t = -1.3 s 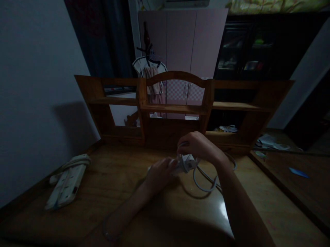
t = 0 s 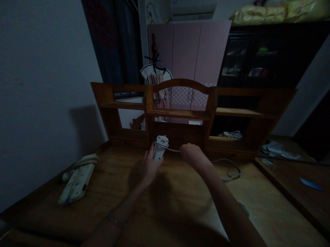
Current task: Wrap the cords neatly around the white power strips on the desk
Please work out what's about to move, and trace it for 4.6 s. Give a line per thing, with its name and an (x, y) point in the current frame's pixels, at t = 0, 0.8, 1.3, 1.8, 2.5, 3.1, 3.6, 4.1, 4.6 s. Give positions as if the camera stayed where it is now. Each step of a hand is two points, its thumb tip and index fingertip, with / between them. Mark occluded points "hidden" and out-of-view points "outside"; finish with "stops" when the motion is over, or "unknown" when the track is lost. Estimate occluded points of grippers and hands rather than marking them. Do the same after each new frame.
white power strip with grey cord: (160, 148) (183, 171) (174, 156) (164, 153) stops
left hand: (161, 157)/(153, 143) (179, 176)/(183, 163) (176, 166)/(166, 150) (169, 157)/(160, 148) (170, 158)/(160, 148) (170, 159)/(160, 149) (170, 159)/(159, 148) (172, 161)/(162, 151) (169, 159)/(159, 150)
right hand: (184, 153)/(184, 154) (186, 151)/(187, 152) (182, 151)/(184, 156) (170, 151)/(178, 159) (168, 151)/(177, 157) (168, 152)/(177, 157) (166, 152)/(176, 158) (173, 156)/(178, 157) (186, 155)/(187, 156)

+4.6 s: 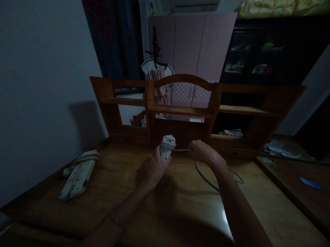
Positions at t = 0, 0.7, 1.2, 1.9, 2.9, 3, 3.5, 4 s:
white power strip with grey cord: (167, 149) (187, 167) (185, 170) (187, 170) (175, 153) (170, 150) (158, 146) (166, 151)
left hand: (169, 156)/(159, 147) (180, 176)/(185, 159) unknown
right hand: (188, 153)/(188, 153) (187, 144)/(185, 146) (178, 148)/(177, 149) (185, 145)/(187, 146) (186, 145)/(185, 148) (183, 146)/(183, 149) (176, 150)/(178, 151) (174, 154)/(175, 156)

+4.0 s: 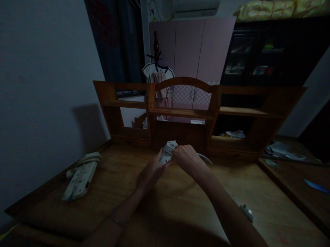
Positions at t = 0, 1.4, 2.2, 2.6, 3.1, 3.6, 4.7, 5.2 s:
white power strip with grey cord: (167, 153) (194, 182) (173, 152) (154, 150) (163, 158) (165, 158) (166, 158) (155, 152)
left hand: (171, 163)/(165, 148) (186, 193)/(187, 175) (175, 164)/(165, 149) (159, 150)/(153, 148) (165, 154)/(167, 160) (167, 156)/(168, 160) (166, 154)/(171, 157) (158, 150)/(160, 153)
right hand: (175, 155)/(176, 158) (190, 157)/(193, 156) (181, 152)/(183, 153) (178, 149)/(184, 152) (179, 146)/(185, 147) (189, 148)/(189, 149) (172, 149)/(179, 152) (178, 152)/(180, 152)

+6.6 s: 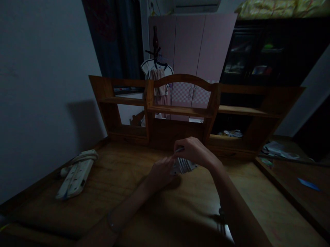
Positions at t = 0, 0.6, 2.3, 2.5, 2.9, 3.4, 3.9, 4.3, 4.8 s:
white power strip with grey cord: (180, 166) (189, 176) hidden (165, 151) (167, 151) (173, 162) (186, 170) (187, 172) (192, 179)
left hand: (178, 173)/(177, 160) (184, 187)/(182, 170) unknown
right hand: (175, 156)/(176, 154) (185, 159)/(184, 159) unknown

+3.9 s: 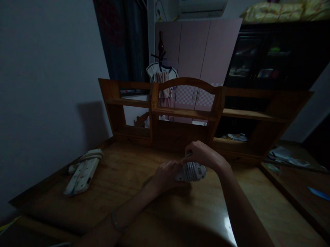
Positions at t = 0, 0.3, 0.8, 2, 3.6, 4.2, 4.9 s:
white power strip with grey cord: (189, 172) (190, 174) (195, 182) (172, 147) (171, 148) (169, 148) (161, 144)
left hand: (187, 187)/(183, 164) (186, 187)/(184, 166) (182, 180)/(186, 173) (175, 159)/(163, 145) (174, 161)/(167, 150) (173, 160)/(166, 150) unknown
right hand: (183, 162)/(188, 159) (184, 164)/(188, 161) (188, 170)/(191, 165) (179, 155)/(178, 157) (180, 154)/(176, 150) (177, 149)/(173, 145) (168, 150)/(165, 136)

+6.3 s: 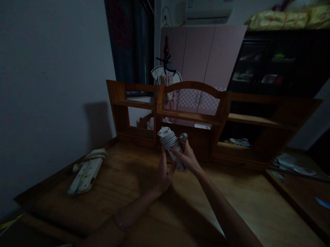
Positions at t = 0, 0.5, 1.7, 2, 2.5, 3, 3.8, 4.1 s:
left hand: (175, 162)/(164, 148) (177, 165)/(163, 149) (179, 167)/(165, 149) stops
right hand: (174, 150)/(178, 139) (173, 148)/(176, 138) (174, 149)/(176, 142) (173, 150)/(176, 145) (173, 149)/(176, 144) (172, 150)/(176, 143) (173, 151)/(174, 147) (176, 151)/(175, 148)

